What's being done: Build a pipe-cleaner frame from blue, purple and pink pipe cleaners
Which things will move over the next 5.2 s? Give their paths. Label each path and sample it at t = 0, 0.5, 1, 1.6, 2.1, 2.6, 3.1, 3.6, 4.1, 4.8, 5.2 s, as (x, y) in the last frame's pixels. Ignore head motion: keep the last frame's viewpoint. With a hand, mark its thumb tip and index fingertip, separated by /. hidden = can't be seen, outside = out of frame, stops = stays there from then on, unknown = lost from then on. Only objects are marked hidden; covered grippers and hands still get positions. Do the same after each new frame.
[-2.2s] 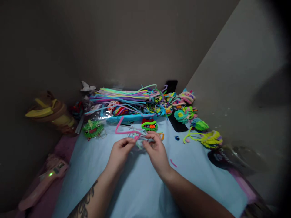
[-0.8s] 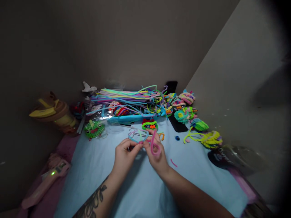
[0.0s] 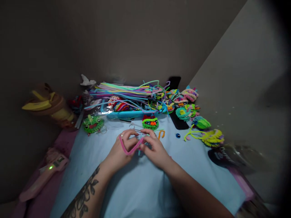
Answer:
blue, purple and pink pipe-cleaner frame: (140, 144) (140, 147) (143, 141) (140, 143) (142, 143) (139, 148) (141, 145) (142, 143) (142, 143) (139, 137) (130, 129)
left hand: (138, 145)/(142, 145) (140, 147)/(141, 153) (139, 143)/(138, 140) (140, 143)/(138, 148) (140, 145)/(139, 150) (136, 148)/(133, 153) (137, 144)/(134, 149) (138, 144)/(136, 147) (138, 142)/(137, 143) (134, 138)/(134, 140) (125, 130)/(125, 135)
right hand: (141, 145)/(140, 146) (143, 148)/(139, 148) (145, 140)/(144, 140) (148, 141)/(147, 133) (158, 141)/(163, 138) (165, 129)/(160, 124) (155, 138)/(153, 136) (147, 137)/(151, 138) (143, 139)/(147, 141) (140, 142)/(144, 140) (140, 153)/(138, 153)

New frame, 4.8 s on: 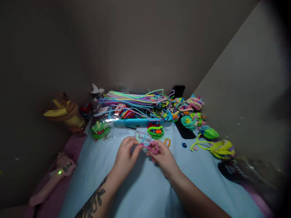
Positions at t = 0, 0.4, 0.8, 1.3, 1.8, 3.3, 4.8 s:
blue, purple and pink pipe-cleaner frame: (145, 145) (136, 136) (147, 152) (150, 165) (148, 157) (144, 148) (144, 145)
left hand: (141, 145)/(141, 148) (132, 137)/(132, 141) (143, 147)/(137, 155) (146, 158)/(140, 163) (148, 154)/(147, 159) (144, 147)/(144, 150) (142, 145)/(142, 147)
right hand: (146, 150)/(150, 148) (146, 161)/(144, 160) (159, 144)/(156, 142) (155, 157)/(150, 156) (155, 151)/(154, 150) (150, 153)/(145, 147) (144, 153)/(144, 152)

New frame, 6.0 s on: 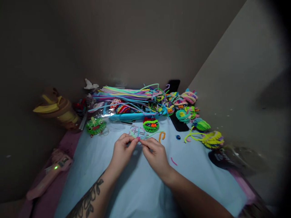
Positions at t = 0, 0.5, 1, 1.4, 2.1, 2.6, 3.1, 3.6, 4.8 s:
blue, purple and pink pipe-cleaner frame: (139, 136) (139, 144) (142, 148) (142, 150) (142, 137) (141, 138) (139, 139) (133, 133) (139, 140)
left hand: (138, 139)/(139, 143) (137, 140)/(134, 147) (140, 145)/(137, 151) (141, 151)/(141, 156) (142, 142)/(138, 136) (142, 140)/(138, 140) (142, 142)/(136, 138) (133, 136)/(125, 134) (139, 141)/(132, 138)
right hand: (144, 145)/(137, 141) (147, 144)/(141, 142) (146, 148)/(142, 148) (143, 145)/(144, 148) (147, 139)/(145, 141) (147, 140)/(146, 141) (144, 139)/(143, 140) (149, 137)/(153, 131) (145, 142)/(146, 139)

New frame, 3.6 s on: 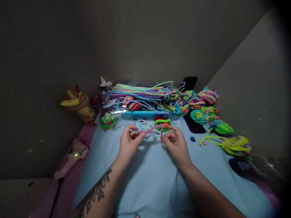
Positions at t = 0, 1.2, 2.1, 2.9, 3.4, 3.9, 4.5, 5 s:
blue, purple and pink pipe-cleaner frame: (145, 130) (151, 137) (145, 130) (149, 135) (150, 137) (151, 137) (151, 137) (146, 134)
left hand: (145, 133)/(137, 130) (151, 139)/(144, 134) (144, 131)/(135, 130) (150, 136)/(141, 132) (153, 139)/(144, 136) (154, 141)/(146, 137) (153, 142)/(147, 139) (147, 134)/(141, 131)
right hand: (162, 135)/(166, 129) (157, 140)/(158, 137) (152, 143)/(152, 136) (158, 140)/(156, 140) (157, 140)/(155, 139) (157, 141)/(155, 140) (156, 140)/(155, 144) (150, 150)/(146, 150)

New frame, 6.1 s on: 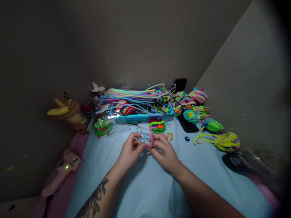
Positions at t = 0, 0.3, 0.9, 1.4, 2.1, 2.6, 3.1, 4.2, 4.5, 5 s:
blue, purple and pink pipe-cleaner frame: (146, 142) (148, 145) (148, 140) (146, 140) (142, 154) (138, 161) (140, 166) (142, 173) (142, 168) (136, 155)
left hand: (146, 144)/(141, 139) (148, 148)/(146, 143) (141, 140)/(139, 138) (146, 144)/(145, 139) (143, 154)/(137, 149) (135, 168)/(130, 160) (134, 169)/(129, 162) (142, 182)/(141, 173) (141, 175)/(141, 170) (132, 159)/(130, 155)
right hand: (149, 147)/(147, 149) (151, 143)/(153, 146) (152, 140)/(153, 145) (150, 141)/(151, 145) (151, 153)/(153, 148) unknown

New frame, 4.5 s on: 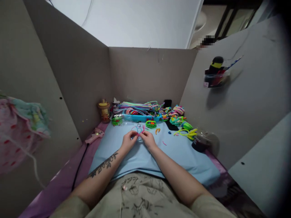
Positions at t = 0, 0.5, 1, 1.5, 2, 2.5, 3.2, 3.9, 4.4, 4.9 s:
blue, purple and pink pipe-cleaner frame: (139, 133) (137, 129) (139, 132) (138, 132) (138, 134) (138, 133) (129, 128) (136, 131) stops
left hand: (138, 135)/(138, 134) (134, 131)/(133, 130) (135, 132)/(135, 130) (134, 132)/(134, 130) (135, 133)/(136, 131) (137, 134)/(136, 133) (128, 127)/(125, 127) (135, 131)/(132, 130) stops
right hand: (140, 133)/(141, 136) (140, 129)/(140, 131) (145, 130)/(142, 129) (144, 128)/(144, 128) (139, 133)/(140, 133) (138, 133)/(141, 132) (136, 137)/(133, 136) (138, 132)/(137, 132) stops

